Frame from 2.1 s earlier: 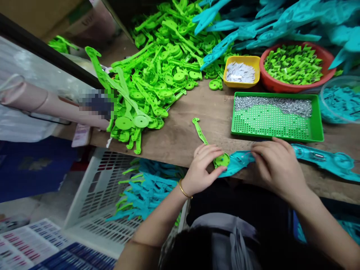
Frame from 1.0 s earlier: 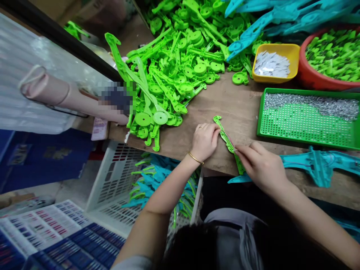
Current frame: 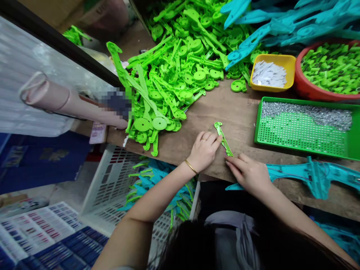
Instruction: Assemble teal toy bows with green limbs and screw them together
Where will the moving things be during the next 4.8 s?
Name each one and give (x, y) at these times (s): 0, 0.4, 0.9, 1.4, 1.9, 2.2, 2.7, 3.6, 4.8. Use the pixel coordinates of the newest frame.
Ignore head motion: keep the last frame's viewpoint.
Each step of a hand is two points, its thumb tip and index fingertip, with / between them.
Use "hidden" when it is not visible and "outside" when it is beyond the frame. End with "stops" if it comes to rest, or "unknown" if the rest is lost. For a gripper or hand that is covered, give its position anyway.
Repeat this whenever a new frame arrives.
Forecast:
green limb half: (227, 146) (229, 154) (230, 156) (226, 160) (223, 161) (219, 161) (220, 162) (219, 159) (217, 156)
left hand: (217, 144)/(222, 139) (224, 147)/(229, 145) (225, 149)/(229, 148) (223, 150)/(222, 151) (220, 152)/(218, 153) (215, 153)/(214, 154) (215, 154)/(214, 155) (215, 154)/(213, 155) (223, 174)/(231, 170)
right hand: (229, 164)/(226, 158) (234, 160)/(231, 158) (233, 154)/(229, 151) (232, 162)/(231, 163) (229, 163)/(229, 164) (225, 162)/(228, 162) (225, 159)/(227, 163) (222, 164)/(226, 162) (243, 171)/(244, 172)

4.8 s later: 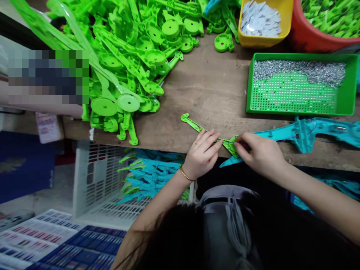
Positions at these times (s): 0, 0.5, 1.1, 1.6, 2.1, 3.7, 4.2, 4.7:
green limb half: (207, 133) (204, 132) (209, 134) (215, 136) (215, 135) (220, 131) stops
left hand: (216, 150)/(224, 144) (223, 152)/(230, 146) (223, 151)/(230, 146) (262, 157)/(255, 141) (259, 156)/(255, 140) (228, 144)/(242, 128) (189, 122)/(188, 117) (188, 114)/(192, 107)
right hand: (237, 144)/(237, 144) (234, 142)/(235, 143) (252, 142)/(252, 141) (260, 144)/(254, 142) (264, 135)/(263, 136) unknown

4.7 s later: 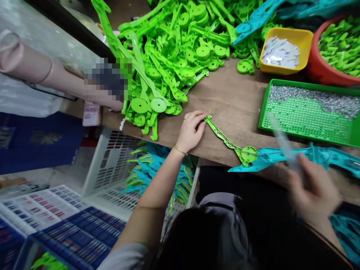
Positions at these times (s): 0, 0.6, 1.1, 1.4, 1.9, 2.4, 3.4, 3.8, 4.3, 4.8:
green limb half: (228, 143) (221, 135) (224, 138) (228, 143) (227, 142) (228, 144) (230, 146) (231, 146) (234, 143) (234, 143)
translucent gray plastic blade: hidden (213, 138) (220, 141) (227, 144) (225, 143) (224, 149) (226, 152) (229, 155) (233, 147) (233, 147)
left hand: (205, 122)/(209, 116) (200, 123)/(207, 116) (210, 123)/(207, 119) (209, 124)/(206, 118) (195, 102)/(193, 99) (180, 81)/(180, 72) (171, 94)/(166, 89) (181, 70)/(176, 59) (212, 29)/(217, 36) (231, 103)/(232, 106)

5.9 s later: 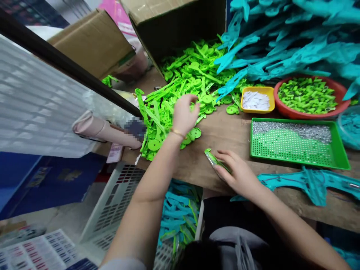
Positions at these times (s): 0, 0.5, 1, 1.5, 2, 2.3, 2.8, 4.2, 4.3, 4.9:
green limb half: (214, 158) (227, 170) (227, 170) hidden hidden hidden hidden hidden hidden hidden
translucent gray plastic blade: (216, 167) (225, 175) (225, 175) (223, 176) (223, 175) (223, 175) (226, 179) (227, 177) (222, 174) (217, 171)
green limb cover: hidden hidden (231, 147) (224, 169) (225, 167) (228, 164) (229, 160) (236, 162) (233, 160) (226, 159)
left hand: (198, 104)/(197, 100) (207, 107)/(200, 93) (219, 170)/(214, 147) (205, 155)/(203, 144) (209, 154)/(207, 145) (211, 155)/(207, 146) (228, 172)/(216, 161) (208, 163)/(203, 159) (209, 163)/(205, 159) (205, 159)/(203, 158)
right hand: (213, 168)/(211, 156) (245, 168)/(241, 162) (234, 172)/(236, 154) (241, 190)/(235, 176) (240, 189)/(235, 175) (239, 191)/(238, 170) (229, 185)/(239, 181) (235, 186)/(236, 186) (225, 180)/(225, 179) (220, 180)/(225, 180)

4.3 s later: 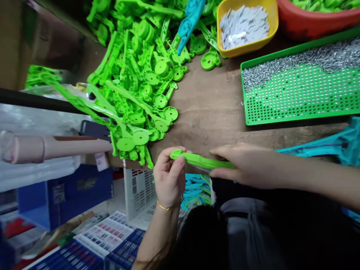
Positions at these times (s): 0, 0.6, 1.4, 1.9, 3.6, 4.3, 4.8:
teal toy bow body: (348, 143) (348, 143) (348, 143) (348, 143) (305, 155) (303, 150) (303, 150)
translucent gray plastic blade: (204, 170) (197, 167) (203, 161) (207, 157) (208, 145) stops
green limb cover: (204, 161) (197, 159) (199, 167) (211, 151) (220, 141) stops
left hand: (184, 158)/(179, 152) (176, 154)/(179, 149) (217, 171)/(210, 164) (237, 171)/(221, 154) (302, 174)/(307, 145) unknown
right hand: (214, 171)/(216, 165) (209, 170)/(218, 165) (224, 173)/(229, 170) (225, 149)/(239, 146) unknown

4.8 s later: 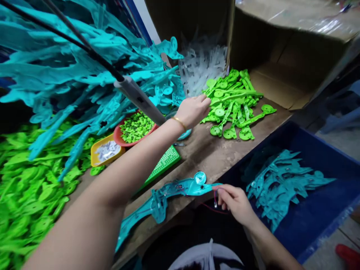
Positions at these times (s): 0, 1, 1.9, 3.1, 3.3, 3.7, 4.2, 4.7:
green limb half: hidden (212, 171) (209, 166) (197, 162) (197, 162) (206, 151) stops
thin red wire with LED: (215, 206) (211, 216) (205, 205) (207, 176) (208, 166) (207, 149) stops
left hand: (207, 110)/(206, 108) (207, 196)/(205, 176) (199, 184)/(201, 174) (206, 175)/(205, 176) (204, 168)/(203, 168) (205, 156)/(207, 156) (207, 160)/(209, 158) (207, 160)/(211, 159)
right hand: (217, 188)/(210, 188) (216, 179)/(213, 177) (212, 187)/(209, 183) (211, 172)/(211, 170) (215, 164)/(215, 160) (208, 146)/(208, 145) (209, 147)/(209, 147) (210, 155)/(207, 152)

